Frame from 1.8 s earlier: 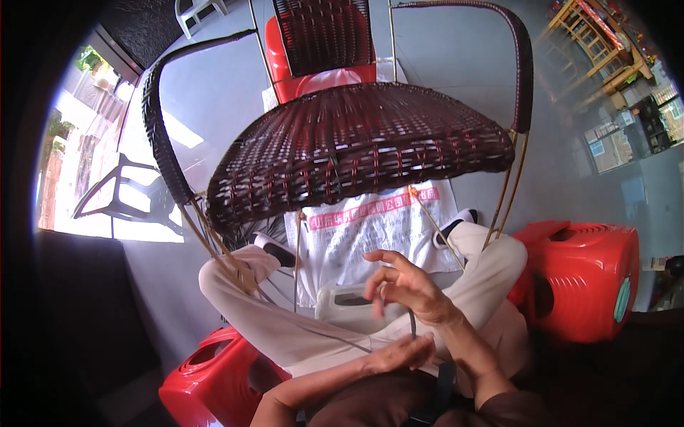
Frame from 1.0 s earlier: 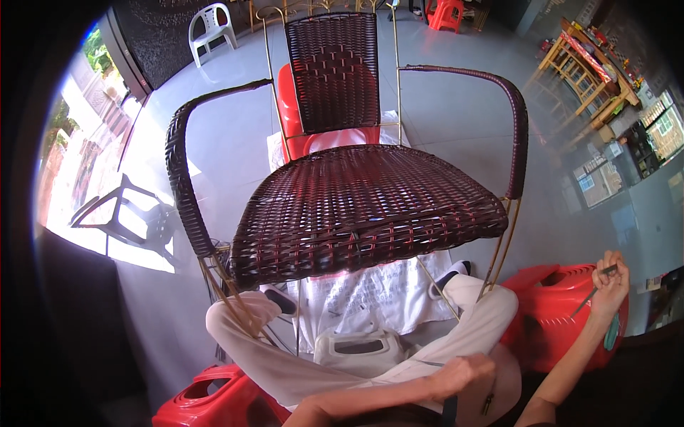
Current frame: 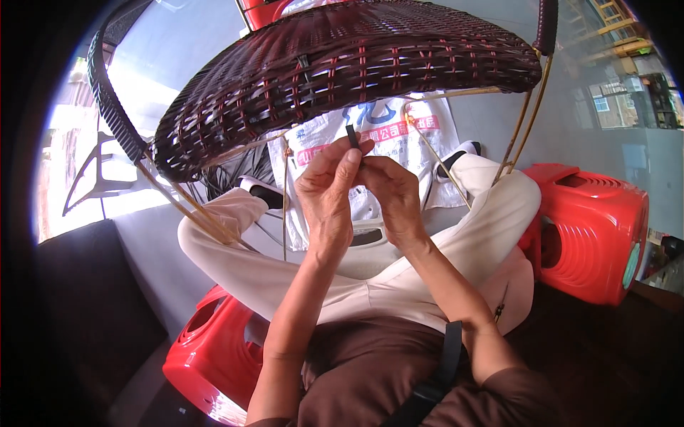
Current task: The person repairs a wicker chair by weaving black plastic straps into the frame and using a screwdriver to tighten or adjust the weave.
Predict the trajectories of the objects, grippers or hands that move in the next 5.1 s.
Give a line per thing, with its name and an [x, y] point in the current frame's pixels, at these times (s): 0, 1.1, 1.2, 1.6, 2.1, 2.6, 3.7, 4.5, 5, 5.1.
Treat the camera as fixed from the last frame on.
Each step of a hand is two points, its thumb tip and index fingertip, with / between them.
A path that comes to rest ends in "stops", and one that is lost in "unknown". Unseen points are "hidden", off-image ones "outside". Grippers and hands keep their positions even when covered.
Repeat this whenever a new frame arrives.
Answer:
black plastic strap: [353, 139] [354, 110] [352, 111] [344, 118] hidden hidden [345, 108] stops
yellow and black screwdriver: [500, 306] [500, 306] [500, 306] [500, 306] [500, 306] [500, 306] [434, 151] [404, 131] [404, 128] [397, 128]
left hand: [351, 153]/[355, 139] [345, 120]/[344, 109] [344, 121]/[344, 111] [335, 134]/[339, 130] [316, 143]/[320, 133] [315, 158]/[323, 156] [346, 120]/[350, 115] stops
right hand: [365, 173]/[357, 162] [353, 146]/[351, 136] [354, 146]/[351, 135] [358, 164]/[357, 150] [621, 226]/[621, 224] [503, 307]/[508, 303] [458, 160]/[449, 137] [441, 138]/[424, 114] [431, 144]/[404, 117] [429, 143]/[403, 116]

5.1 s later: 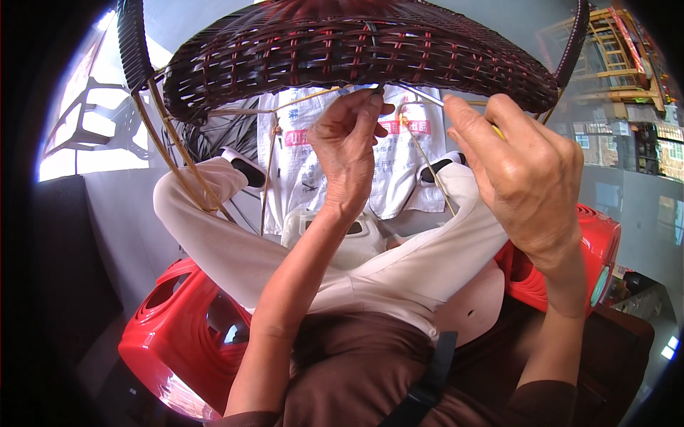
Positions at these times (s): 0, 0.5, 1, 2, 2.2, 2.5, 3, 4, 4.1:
black plastic strap: [379, 90] [382, 91] [382, 90] [384, 130] [386, 130] [389, 130] [382, 129] stops
yellow and black screwdriver: [464, 113] [468, 93] [473, 68] [469, 73] [466, 77] [462, 84] [482, 97] [463, 120] [463, 120]
left hand: [376, 99]/[378, 95] [378, 102]/[383, 102] [378, 100]/[381, 99] [385, 101]/[379, 94] [384, 100]/[376, 95] [384, 98]/[378, 96] [382, 101]/[373, 94] [380, 91]/[364, 91] [380, 92]/[364, 92]
right hand: [469, 137]/[458, 105] [463, 101]/[467, 84] [475, 85]/[464, 76] [474, 86]/[462, 64] [475, 92]/[466, 70] [478, 105]/[467, 81] [494, 121]/[483, 92] [466, 144]/[464, 114] [465, 144]/[463, 114]

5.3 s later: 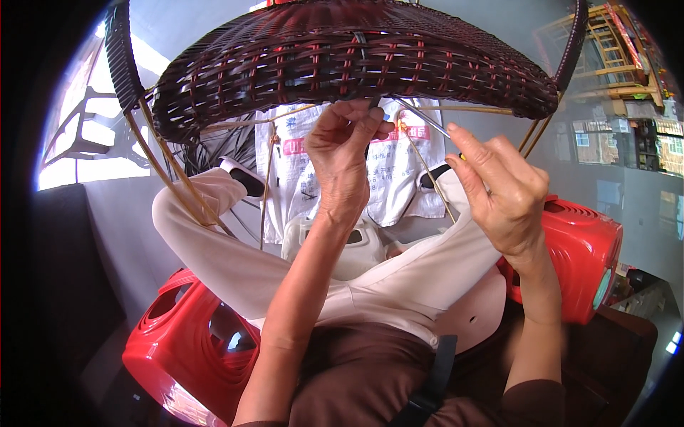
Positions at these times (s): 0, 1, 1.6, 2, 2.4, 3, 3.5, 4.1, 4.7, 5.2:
black plastic strap: [374, 105] [367, 105] [364, 127] [362, 142] [367, 145] [372, 141] [375, 143] [375, 135] [373, 139] [371, 140]
yellow and black screwdriver: [449, 139] [421, 120] [458, 110] [465, 106] [463, 151] [447, 133] [456, 132] [453, 135] [456, 131] [426, 106]
left hand: [376, 115]/[368, 105] [370, 109]/[362, 106] [371, 109]/[365, 102] [369, 109]/[364, 100] [370, 111]/[365, 103] [373, 108]/[365, 104] [376, 106]/[368, 104] [373, 118]/[357, 116] [373, 118]/[354, 116] [372, 117]/[356, 111]
right hand: [455, 162]/[455, 133] [435, 145]/[435, 116] [463, 131]/[447, 103] [469, 125]/[454, 103] [477, 171]/[464, 141] [444, 146]/[453, 138] [451, 143]/[459, 127] [445, 142]/[451, 130] [442, 139]/[453, 122] [418, 109]/[428, 91]

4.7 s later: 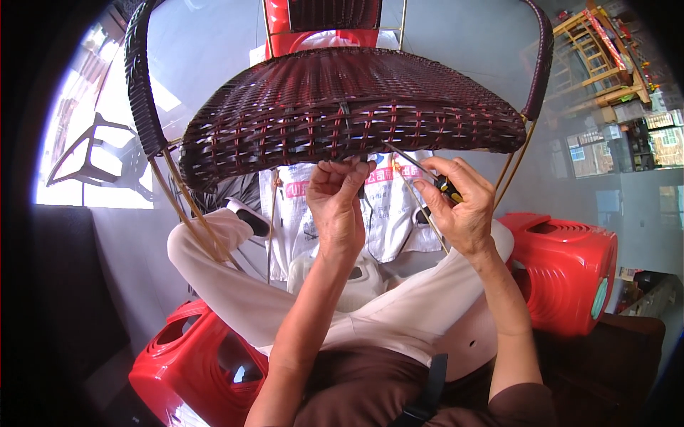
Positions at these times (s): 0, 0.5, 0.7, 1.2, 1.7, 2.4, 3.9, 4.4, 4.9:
yellow and black screwdriver: [432, 175] [403, 157] [403, 157] [411, 147] [395, 146] [386, 142] [385, 141] [384, 141] [383, 132]
left hand: [362, 169]/[345, 168] [361, 168]/[348, 163] [362, 168]/[347, 159] [358, 168]/[345, 159] [357, 161]/[342, 147] [358, 161]/[343, 148] [362, 158]/[345, 150] [359, 160]/[345, 157] [363, 158]/[342, 161]
right hand: [420, 183]/[428, 167] [397, 160]/[404, 145] [395, 158]/[399, 146] [399, 152]/[405, 144] [389, 153]/[395, 140] [385, 147]/[398, 141] [389, 148]/[396, 139] [385, 147]/[397, 143] [385, 143]/[397, 138]

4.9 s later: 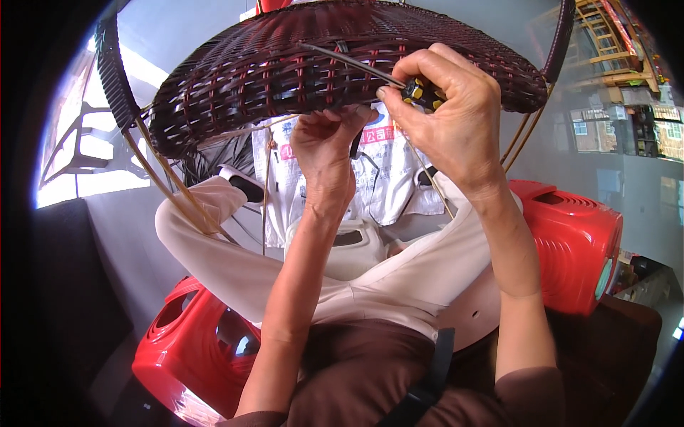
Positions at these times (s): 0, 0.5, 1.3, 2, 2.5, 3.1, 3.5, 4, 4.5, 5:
black plastic strap: [355, 144] [360, 145] [358, 128] [373, 137] [362, 150] [360, 147] [359, 146] [358, 145] [358, 143] [360, 135]
yellow and black screwdriver: [389, 79] [390, 75] [416, 120] [467, 205] [426, 161] [413, 167] [400, 162] [397, 158] [392, 155] [389, 145]
left hand: [364, 111]/[340, 115] [365, 113]/[346, 111] [362, 141]/[349, 129] [398, 212]/[408, 194] [357, 187]/[353, 192] unknown
right hand: [392, 92]/[406, 86] [394, 88]/[407, 79] [395, 116]/[400, 104] [446, 203]/[448, 194] [428, 181]/[421, 149] [420, 177]/[403, 152] [409, 172]/[389, 149] [408, 169]/[389, 171] [399, 166]/[383, 168] [385, 152]/[385, 156]

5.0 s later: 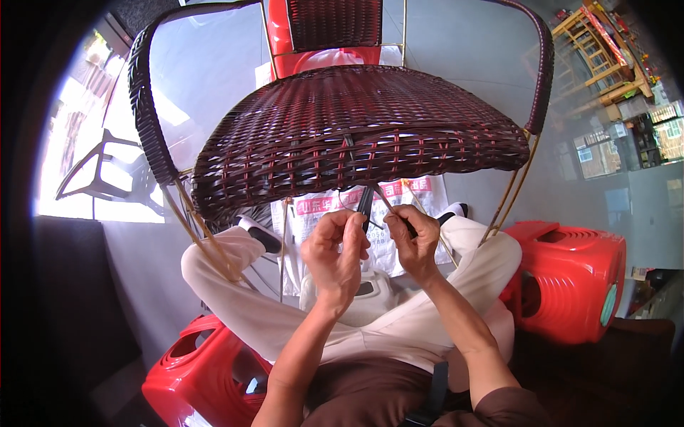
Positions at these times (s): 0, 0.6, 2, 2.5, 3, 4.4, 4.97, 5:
black plastic strap: [366, 205] [368, 202] [378, 211] [379, 213] [370, 174] [388, 95] [393, 67] [394, 68]
yellow and black screwdriver: [391, 210] [389, 208] [417, 202] [371, 153] [395, 106] outside outside outside
left hand: [354, 216]/[357, 219] [358, 201]/[362, 204] [361, 198]/[358, 195] [362, 193]/[351, 193] [369, 210]/[346, 199] [364, 202]/[353, 189] [366, 195]/[366, 188] [366, 196]/[367, 189]
right hand: [388, 217]/[388, 219] [387, 216]/[387, 214] [415, 213]/[417, 202] [376, 161]/[378, 145] [378, 132]/[387, 133] outside/[420, 2] [434, 8]/[430, 17] [435, 9]/[431, 16]

